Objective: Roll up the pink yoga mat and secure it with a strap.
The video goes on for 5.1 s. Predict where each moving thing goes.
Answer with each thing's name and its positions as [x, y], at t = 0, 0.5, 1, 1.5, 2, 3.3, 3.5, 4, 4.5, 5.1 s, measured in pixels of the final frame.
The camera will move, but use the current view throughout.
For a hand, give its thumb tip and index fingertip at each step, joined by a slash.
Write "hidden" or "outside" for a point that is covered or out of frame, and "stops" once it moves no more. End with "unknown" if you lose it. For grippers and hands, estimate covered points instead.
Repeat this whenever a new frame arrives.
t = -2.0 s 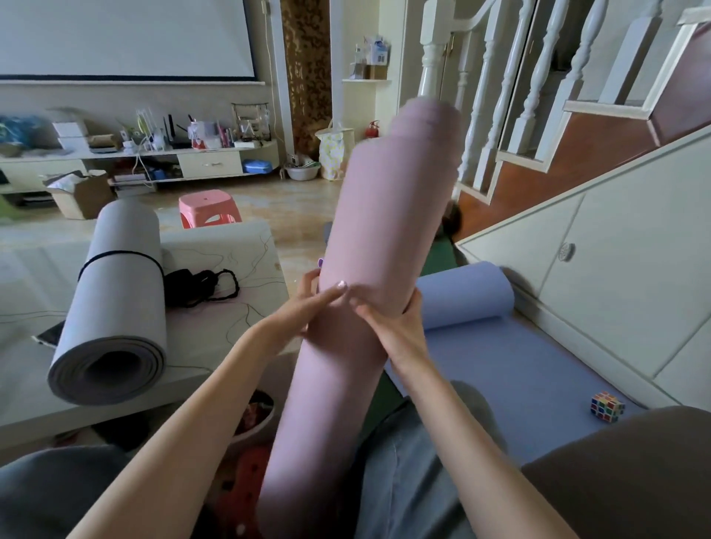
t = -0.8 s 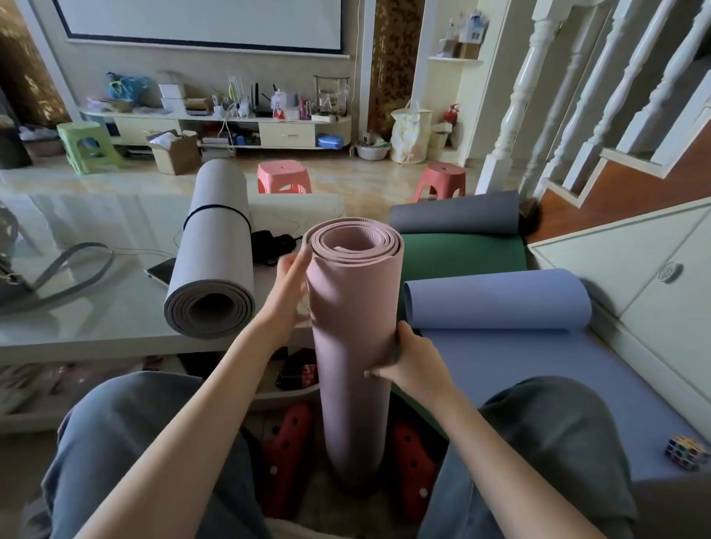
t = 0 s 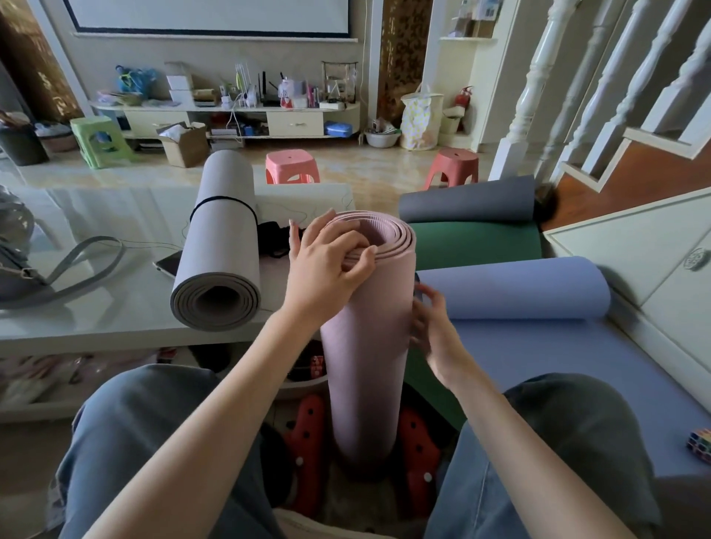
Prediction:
pink yoga mat: [369, 333] [382, 340] [380, 367] [363, 360] [386, 362] [386, 362] [386, 362] [386, 364] [397, 355] [379, 331]
black elastic strap: [309, 240] [309, 240] [309, 240] [309, 240] [309, 240] [346, 229] [362, 242] [379, 272] [417, 279] [395, 261]
left hand: [373, 250]/[366, 254] [429, 275]/[394, 270] [422, 328]/[386, 301] [346, 216]/[347, 235] [320, 265]/[318, 253] [315, 227]/[307, 249] [328, 306]/[337, 269] [359, 295]/[349, 282] [380, 286]/[356, 295] [368, 270]/[333, 294]
right hand: [403, 300]/[406, 286] [418, 238]/[411, 227] [415, 241]/[397, 245] [393, 240]/[384, 251] [331, 255]/[325, 244] [381, 234]/[381, 233] [404, 236]/[404, 236] [444, 227]/[428, 253] [444, 320]/[475, 281] [418, 278]/[454, 288]

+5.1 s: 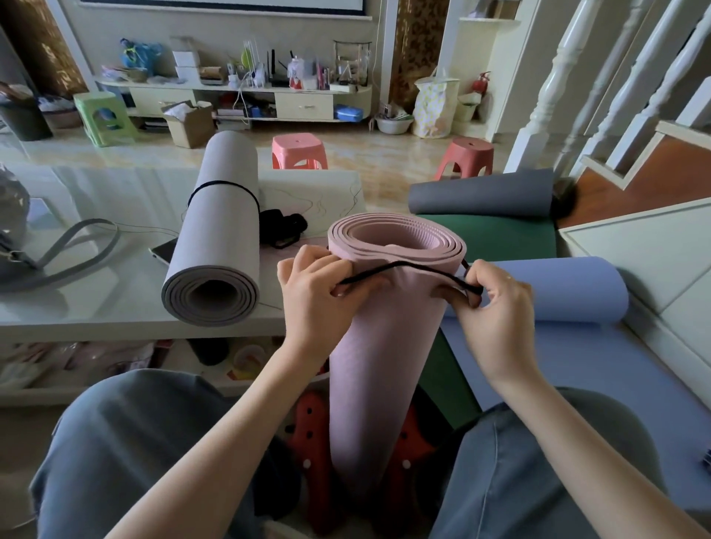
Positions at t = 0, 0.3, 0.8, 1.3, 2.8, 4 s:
pink yoga mat: [387, 339] [382, 323] [387, 315] [381, 313] stops
black elastic strap: [409, 264] [403, 243] [397, 283] [380, 343] [364, 373] [367, 420]
left hand: [378, 273]/[338, 298] [375, 251]/[346, 278] [375, 252]/[343, 279] [328, 357]/[323, 352] [317, 334]/[318, 331] [329, 363]/[331, 370]
right hand: [434, 284]/[477, 298] [432, 266]/[447, 271] [421, 310]/[444, 317] [449, 359]/[434, 347] [399, 339]/[413, 351] [399, 358]/[403, 354]

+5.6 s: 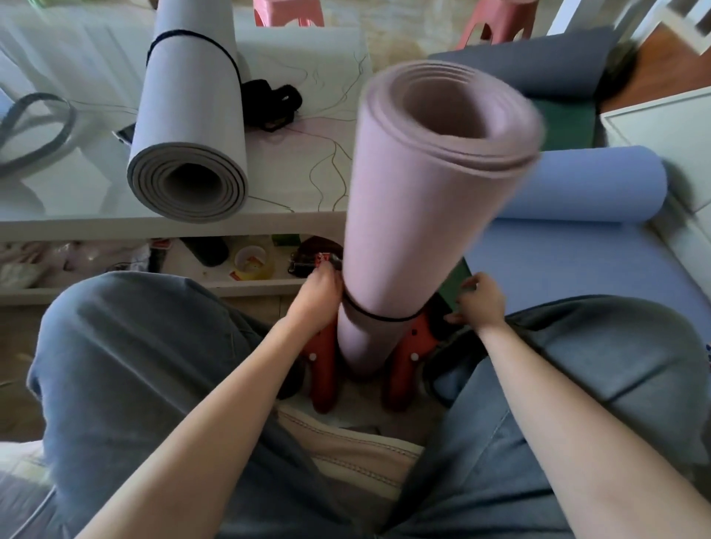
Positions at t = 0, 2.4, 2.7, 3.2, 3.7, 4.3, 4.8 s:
pink yoga mat: [413, 211] [443, 285] [390, 165] [245, 51] [202, 61] [160, 66] [175, 73]
black elastic strap: [380, 318] outside stops
bundle of black straps: [270, 106] [270, 106] [270, 106] hidden hidden [288, 98] [316, 117]
left hand: [331, 274]/[332, 278] [439, 196]/[422, 236] [384, 160]/[366, 119] [201, 1]/[216, 23] outside [198, 25]/outside [207, 21]/outside
right hand: [454, 295]/[453, 291] [576, 122]/[613, 124] [422, 112]/[464, 141] [253, 12]/[299, 3] [261, 33]/[251, 31] [244, 120]/[240, 84] [301, 120]/[297, 94]

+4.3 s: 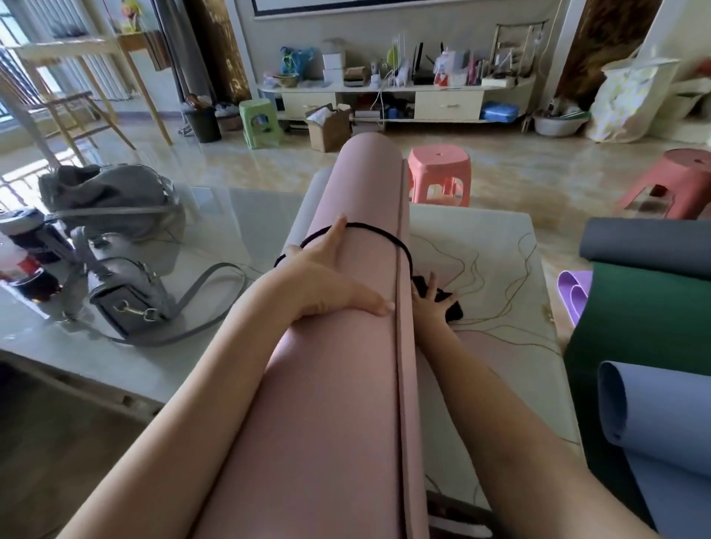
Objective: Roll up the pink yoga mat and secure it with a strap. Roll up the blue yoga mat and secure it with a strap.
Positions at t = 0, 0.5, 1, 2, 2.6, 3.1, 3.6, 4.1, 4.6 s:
pink yoga mat: [339, 345] [350, 346] [367, 351] [405, 340] stops
bundle of black straps: [442, 302] [470, 325] [504, 333] stops
blue yoga mat: [661, 445] [661, 445] [661, 445] [661, 445] [661, 445] [661, 445] outside outside outside
left hand: [390, 308]/[345, 209] [403, 314]/[347, 213] [421, 323]/[365, 221] [479, 354]/[487, 318] outside outside outside outside outside
right hand: [391, 320]/[394, 280] [454, 333]/[454, 300] [403, 335]/[403, 306] [570, 358]/[570, 325] outside outside outside outside outside

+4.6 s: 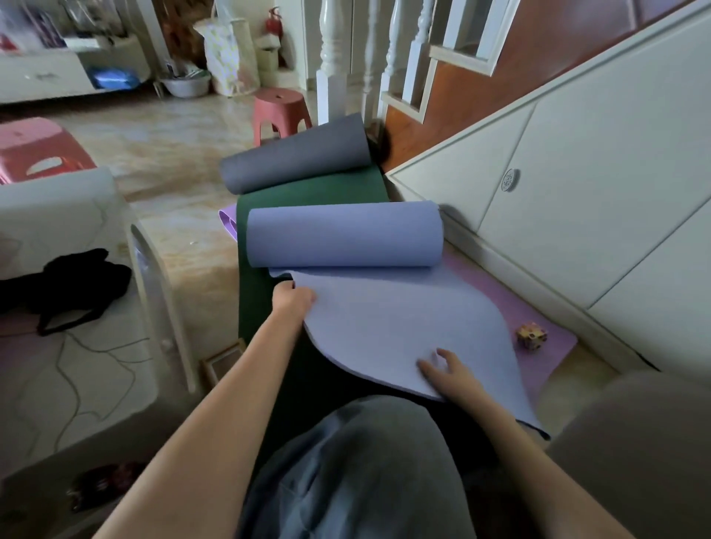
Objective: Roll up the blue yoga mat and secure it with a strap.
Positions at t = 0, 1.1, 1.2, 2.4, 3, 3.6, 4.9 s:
blue yoga mat: [389, 295] [423, 409] [409, 424] outside [377, 533] [371, 514] [345, 477]
left hand: [309, 300]/[315, 298] [226, 365]/[192, 210] [259, 426]/[204, 257] outside/[333, 461] [378, 538]/[338, 424] [291, 407]/[302, 364] [233, 410]/[239, 381]
right hand: [413, 360]/[432, 351] [288, 372]/[333, 344] [260, 404]/[317, 376] [364, 478]/[412, 480] [506, 434]/[520, 466] [476, 461]/[467, 449] [442, 430]/[442, 411]

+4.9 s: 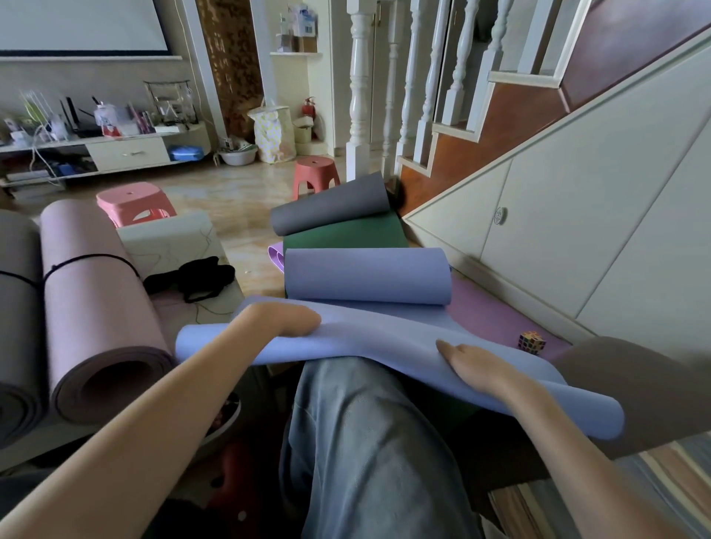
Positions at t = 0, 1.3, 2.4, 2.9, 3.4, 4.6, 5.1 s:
blue yoga mat: [383, 339] [405, 338] [412, 348] [421, 367] [422, 371] [418, 365] [404, 349]
left hand: [319, 321]/[317, 315] [402, 357]/[391, 322] [392, 386]/[399, 340] [409, 411]/[413, 360] [406, 411]/[411, 361] [406, 396]/[397, 355] [393, 383]/[384, 330]
right hand: [438, 340]/[441, 343] [423, 347]/[444, 354] [488, 454]/[513, 405] [503, 375]/[523, 396] [505, 382]/[519, 403] [483, 357]/[489, 384] [449, 425]/[451, 382]

